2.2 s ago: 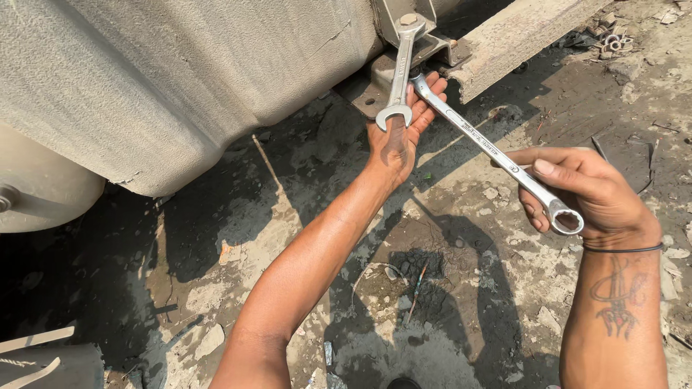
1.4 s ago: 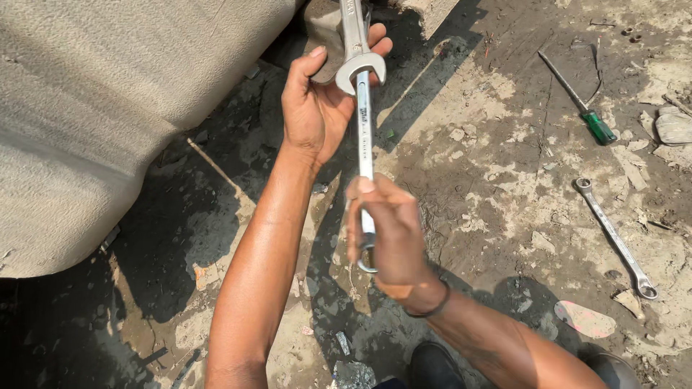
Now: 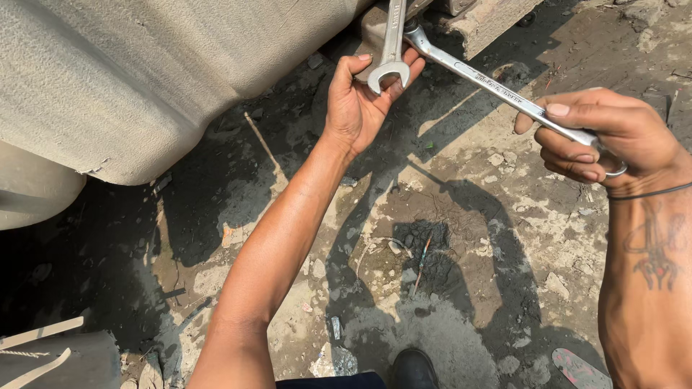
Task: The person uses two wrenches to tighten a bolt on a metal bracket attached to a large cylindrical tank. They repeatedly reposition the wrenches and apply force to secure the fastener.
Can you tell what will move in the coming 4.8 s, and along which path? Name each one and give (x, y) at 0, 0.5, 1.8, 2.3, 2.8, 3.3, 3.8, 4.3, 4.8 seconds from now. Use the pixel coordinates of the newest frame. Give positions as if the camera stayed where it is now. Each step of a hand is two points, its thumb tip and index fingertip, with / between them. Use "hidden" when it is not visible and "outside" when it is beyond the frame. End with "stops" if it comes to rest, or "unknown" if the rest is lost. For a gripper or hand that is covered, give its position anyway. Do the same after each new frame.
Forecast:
long silver ring wrench: (508, 96) (378, 130) hidden hidden (358, 170) (480, 138) (526, 85) (506, 119) (417, 157)
left hand: (366, 59)/(401, 51) (382, 48)/(428, 38) unknown
right hand: (551, 114)/(519, 133) (352, 158)/(342, 163) unknown

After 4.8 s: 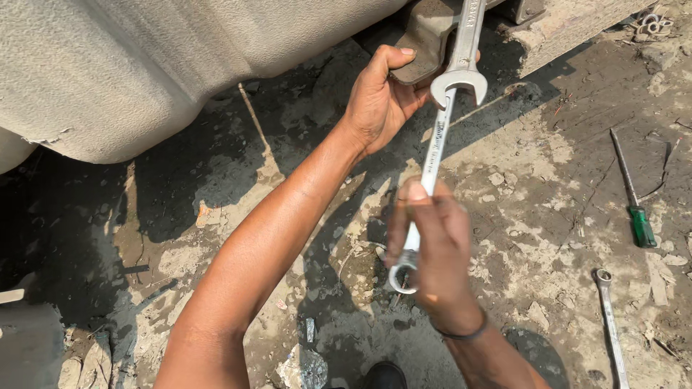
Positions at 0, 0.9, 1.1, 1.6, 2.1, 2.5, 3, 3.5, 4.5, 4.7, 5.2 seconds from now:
long silver ring wrench: (435, 155) (548, 118) (559, 106) (545, 125) (371, 136) (535, 136) (555, 109) (570, 112) (376, 133) (377, 141) (556, 119)
left hand: (404, 46)/(438, 44) (391, 44)/(426, 44) (390, 42)/(430, 36) (399, 51)/(423, 49) (395, 43)/(437, 33) (399, 42)/(428, 40) (399, 45)/(439, 36) (401, 51)/(427, 42) (408, 51)/(447, 46) (402, 49)/(443, 36) (397, 48)/(429, 42)
right hand: (409, 143)/(387, 160) (585, 146)/(547, 161) (584, 129)/(540, 148) (553, 145)/(540, 174) (351, 161)/(342, 162) (560, 167)/(527, 179) (593, 131)/(546, 144) (600, 128)/(538, 140) (356, 143)/(350, 149) (359, 164)/(352, 163) (585, 143)/(533, 151)

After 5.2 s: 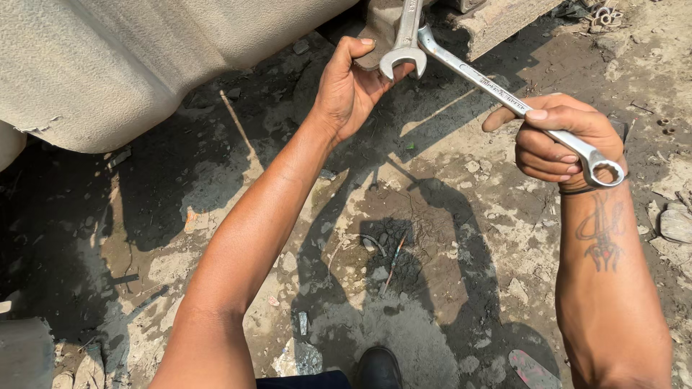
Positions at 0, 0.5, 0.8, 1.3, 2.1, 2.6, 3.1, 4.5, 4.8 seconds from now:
long silver ring wrench: (508, 98) (484, 116) (352, 122) (379, 129) (468, 119) (364, 122) (518, 88) (447, 130) (520, 83)
right hand: (534, 118)/(491, 128) (471, 122)/(451, 137) (320, 137)/(322, 139) (362, 161)/(354, 164) (452, 115)/(423, 134) (347, 138)/(334, 139) (532, 81)/(480, 95) (461, 145)/(425, 141) (546, 90)/(499, 98)

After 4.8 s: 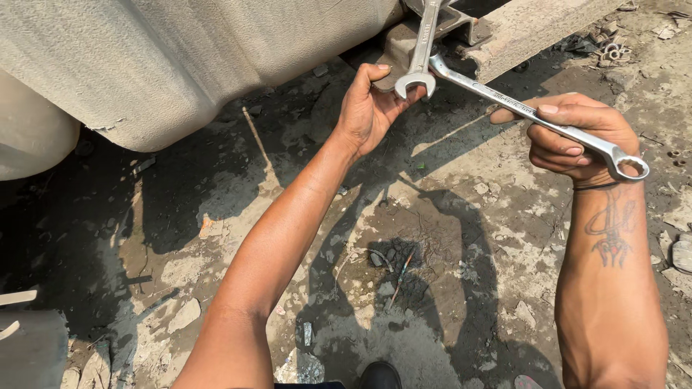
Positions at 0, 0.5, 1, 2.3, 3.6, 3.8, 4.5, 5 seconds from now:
long silver ring wrench: (527, 111) (371, 145) (451, 162) (390, 153) (373, 144) (381, 150) (514, 137) (442, 150)
left hand: (381, 65)/(407, 68) (388, 71)/(427, 68) (379, 71)/(412, 72) (385, 68)/(418, 64) (378, 72)/(414, 67) (380, 69)/(415, 69) (378, 76)/(404, 76) (399, 64)/(423, 58)
right hand: (551, 118)/(507, 124) (359, 143)/(358, 143) (456, 167)/(427, 170) (376, 181)/(370, 170) (356, 161)/(348, 165) (366, 163)/(357, 164) (506, 136)/(480, 144) (446, 163)/(420, 161)

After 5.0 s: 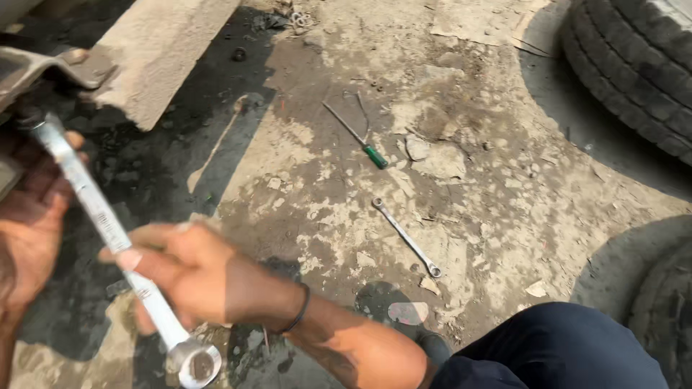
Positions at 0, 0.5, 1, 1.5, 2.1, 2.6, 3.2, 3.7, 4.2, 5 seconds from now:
long silver ring wrench: (114, 236) (143, 228) (168, 232) (260, 128) (128, 229) (292, 247) (339, 237) (340, 257) (336, 244) (339, 254)
right hand: (123, 253)/(99, 260) (162, 279)/(161, 279) (158, 243)/(162, 257) (270, 131)/(285, 148) (123, 249)/(126, 266) (285, 249)/(289, 267) (339, 251)/(354, 271) (345, 271)/(355, 289) (343, 255)/(352, 274) (344, 264)/(357, 281)

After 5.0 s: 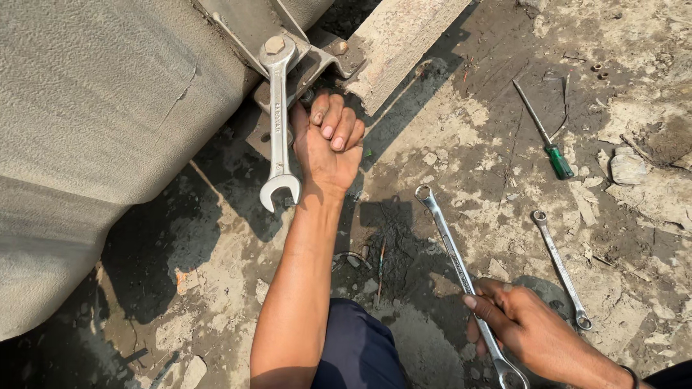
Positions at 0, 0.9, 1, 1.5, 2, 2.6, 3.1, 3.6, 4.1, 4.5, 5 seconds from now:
long silver ring wrench: (465, 281) (462, 285) (459, 286) (457, 290) (456, 292) (455, 296) (453, 294) (454, 293) (503, 255) (516, 223) (481, 242)
small metal hex nut: (307, 97) (310, 100) (304, 102) (300, 104) (299, 99) (304, 97) (301, 98) (302, 102) (385, 182) (434, 228) (480, 271)
left hand: (295, 86)/(322, 107) (301, 95)/(331, 110) (297, 92)/(328, 110) (295, 88)/(323, 112) (297, 91)/(329, 107) (298, 103)/(333, 107) (293, 100)/(324, 108) (299, 100)/(331, 106) (396, 188)/(385, 193) (447, 257)/(440, 246) (415, 179)/(431, 174)
right hand: (466, 298)/(474, 321) (462, 301)/(476, 330) (462, 303)/(476, 333) (462, 308)/(476, 332) (461, 310)/(468, 323) (461, 312)/(468, 327) (459, 310)/(468, 331) (461, 312)/(472, 332) (504, 274)/(511, 300) (522, 243)/(517, 258) (487, 243)/(489, 262)

